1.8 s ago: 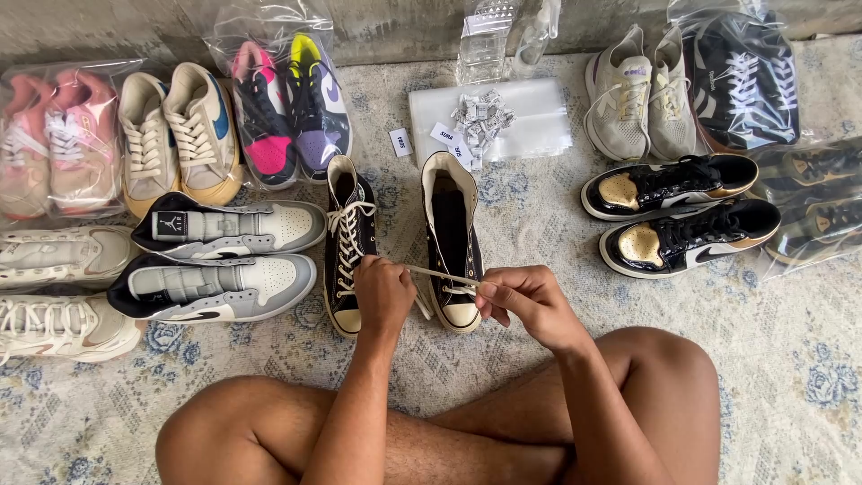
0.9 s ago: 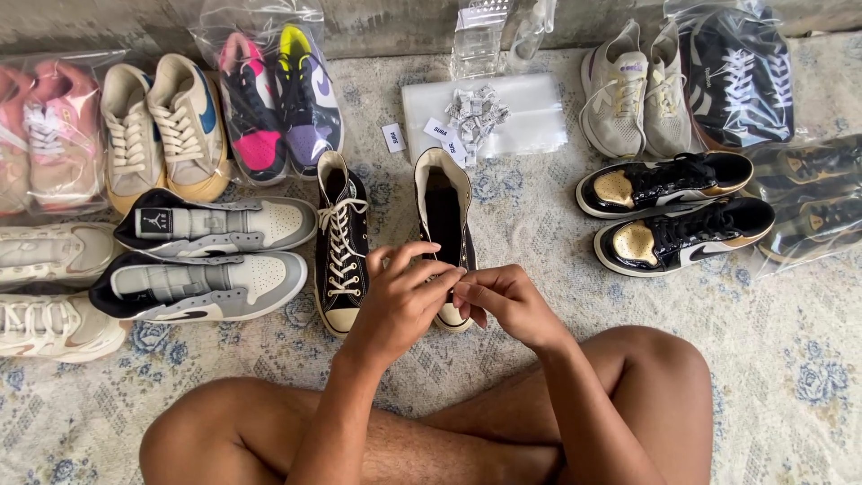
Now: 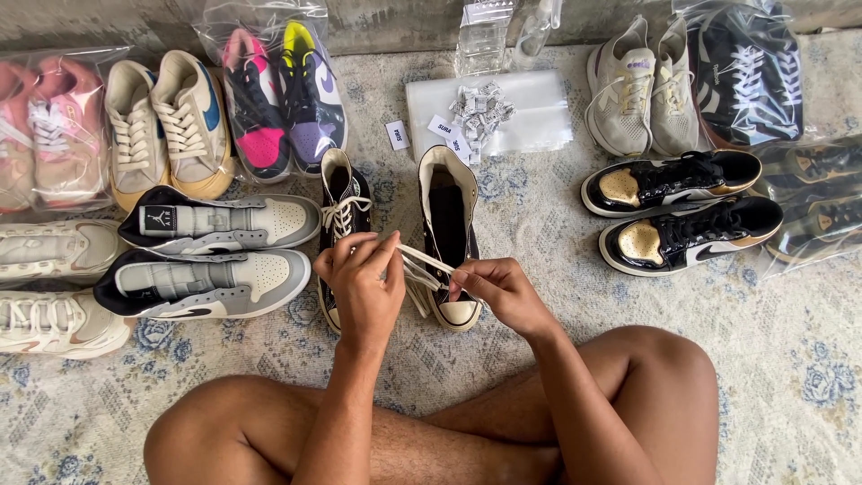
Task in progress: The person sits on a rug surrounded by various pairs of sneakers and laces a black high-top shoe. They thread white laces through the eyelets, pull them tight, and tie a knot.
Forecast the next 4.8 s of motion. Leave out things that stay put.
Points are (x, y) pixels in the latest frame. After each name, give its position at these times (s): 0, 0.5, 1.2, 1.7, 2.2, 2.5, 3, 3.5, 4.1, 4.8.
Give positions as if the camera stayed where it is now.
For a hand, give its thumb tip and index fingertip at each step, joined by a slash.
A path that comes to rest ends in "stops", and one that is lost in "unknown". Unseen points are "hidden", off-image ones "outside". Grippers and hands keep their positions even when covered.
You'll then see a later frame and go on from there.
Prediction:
white shoelace: (424, 265) (412, 259) (443, 253) (432, 253) (403, 253) (439, 245) (449, 246) (445, 265) (446, 260) (429, 254)
left hand: (394, 248)/(402, 235) (365, 242)/(372, 232) (455, 308)/(426, 295) (477, 314)/(428, 273) (478, 312)/(438, 280) (481, 310)/(429, 269) (482, 311)/(429, 269) (439, 269)/(448, 232) (435, 259)/(441, 254) (406, 244)/(413, 233)
right hand: (459, 275)/(451, 297) (453, 274)/(448, 292) (460, 254)/(453, 271) (447, 250)/(443, 272) (416, 247)/(409, 271) (463, 231)/(450, 247) (466, 239)/(456, 257) (452, 266)/(446, 284) (455, 267)/(450, 287) (445, 267)/(439, 272)

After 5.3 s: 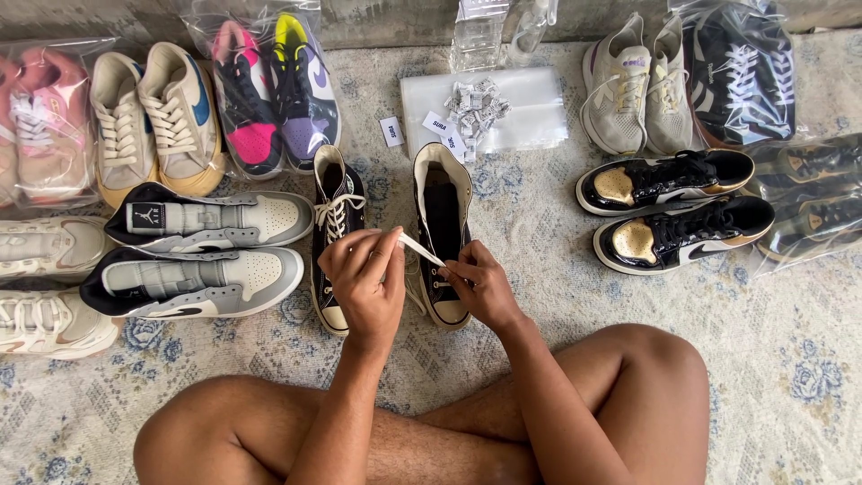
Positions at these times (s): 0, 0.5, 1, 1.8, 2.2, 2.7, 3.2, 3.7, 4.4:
white shoelace: (422, 252) (419, 252) (418, 255) (444, 288) (448, 295) (449, 293) (449, 296) (448, 298) (446, 287)
left hand: (396, 238)/(402, 228) (391, 236)/(396, 225) (384, 235)/(393, 225) (436, 278)/(430, 291) (452, 287)/(452, 295) (444, 283)/(449, 290) (456, 296)/(453, 290) (450, 285)/(451, 294) (420, 286)/(425, 295)
right hand: (445, 270)/(444, 270) (446, 274)/(445, 273) (446, 279)/(446, 273) (470, 308)/(460, 305) (464, 297)/(457, 299) (463, 288)/(458, 300) (466, 286)/(460, 299) (458, 291)/(454, 305) (488, 292)/(483, 293)

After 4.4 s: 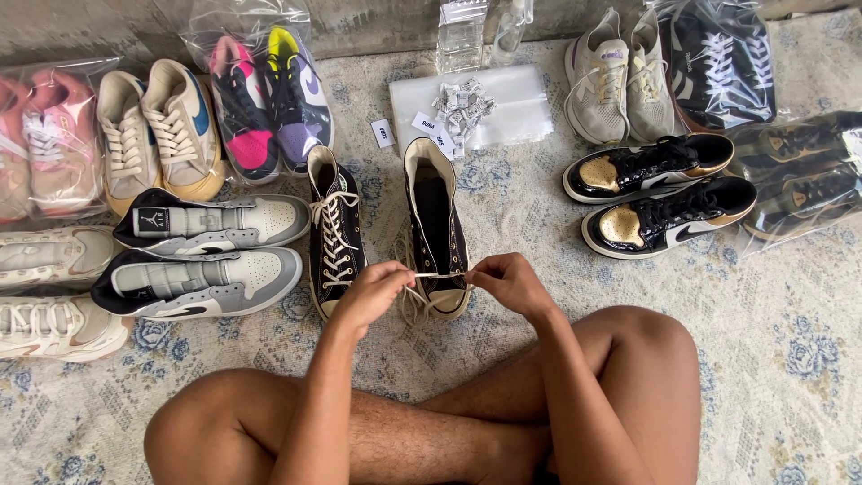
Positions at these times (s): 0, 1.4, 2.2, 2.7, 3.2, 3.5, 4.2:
left hand: (408, 278)/(414, 286) (385, 269)/(379, 277) (433, 278)/(420, 270) (432, 287)/(420, 287) (435, 281)/(430, 278) (420, 282)/(426, 278) (435, 280)/(430, 287)
right hand: (474, 281)/(470, 283) (498, 274)/(508, 287) (454, 279)/(464, 269) (450, 279)/(457, 285) (450, 283)/(453, 286) (459, 273)/(457, 283) (455, 273)/(456, 288)

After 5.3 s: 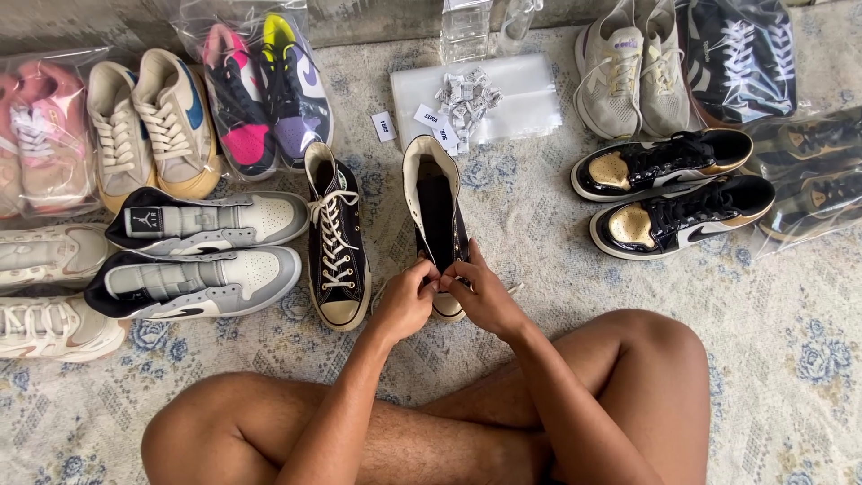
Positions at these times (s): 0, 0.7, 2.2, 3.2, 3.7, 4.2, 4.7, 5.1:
white shoelace: (439, 284) (440, 283) (446, 272) (448, 272) (447, 270) (448, 262) (432, 255) (431, 261)
left hand: (439, 287)/(441, 287) (430, 282)/(432, 285) (434, 284)/(433, 275) (451, 288)/(443, 276) (452, 284)/(432, 269) (436, 269)/(458, 226) (418, 239)/(432, 224) (405, 249)/(420, 235)
right hand: (442, 281)/(433, 286) (449, 274)/(445, 283) (461, 280)/(449, 280) (460, 278)/(451, 278) (447, 284)/(442, 285) (443, 271)/(440, 269) (439, 277)/(434, 282) (445, 286)/(439, 292)

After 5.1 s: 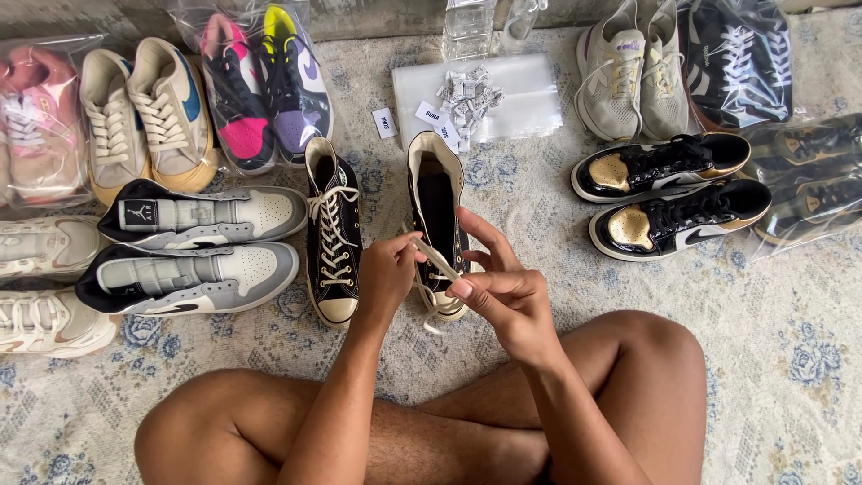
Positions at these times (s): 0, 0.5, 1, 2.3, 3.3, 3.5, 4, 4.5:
white shoelace: (436, 261) (440, 265) (432, 264) (443, 277) (433, 264) (447, 260) (476, 256) (472, 265)
left hand: (409, 249)/(424, 235) (431, 281)/(438, 235) (419, 250)/(429, 241) (401, 279)/(404, 275) (435, 279)/(428, 286) (429, 277)/(426, 284) (428, 268)/(416, 260) (430, 257)/(423, 254)
right hand: (452, 286)/(446, 292) (453, 278)/(447, 284) (446, 283)/(439, 289) (497, 296)/(502, 312) (445, 273)/(447, 268) (466, 253)/(468, 253) (570, 225)/(561, 255) (543, 236)/(550, 274)

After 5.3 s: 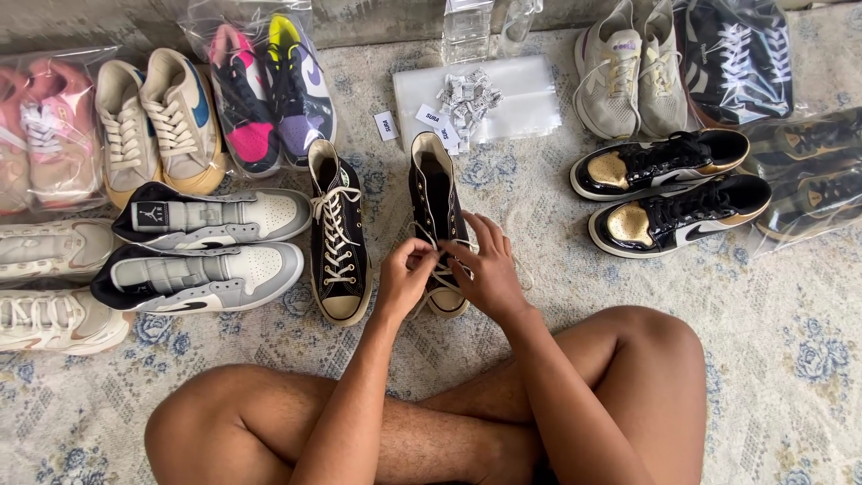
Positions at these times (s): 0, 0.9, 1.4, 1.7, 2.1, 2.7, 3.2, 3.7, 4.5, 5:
left hand: (435, 256)/(434, 256) (441, 260)/(449, 256) (438, 273)/(430, 263) (397, 266)/(397, 267) (421, 263)/(426, 253) (405, 258)/(409, 261) (434, 264)/(438, 250) (388, 250)/(385, 246) (432, 263)/(437, 253) (437, 260)/(431, 262)
right hand: (453, 259)/(438, 243) (455, 284)/(454, 273) (448, 260)/(450, 270) (479, 235)/(474, 246) (487, 237)/(488, 251) (471, 251)/(474, 250) (481, 263)/(478, 222) (469, 255)/(471, 257) (454, 256)/(458, 251) (451, 285)/(464, 277)

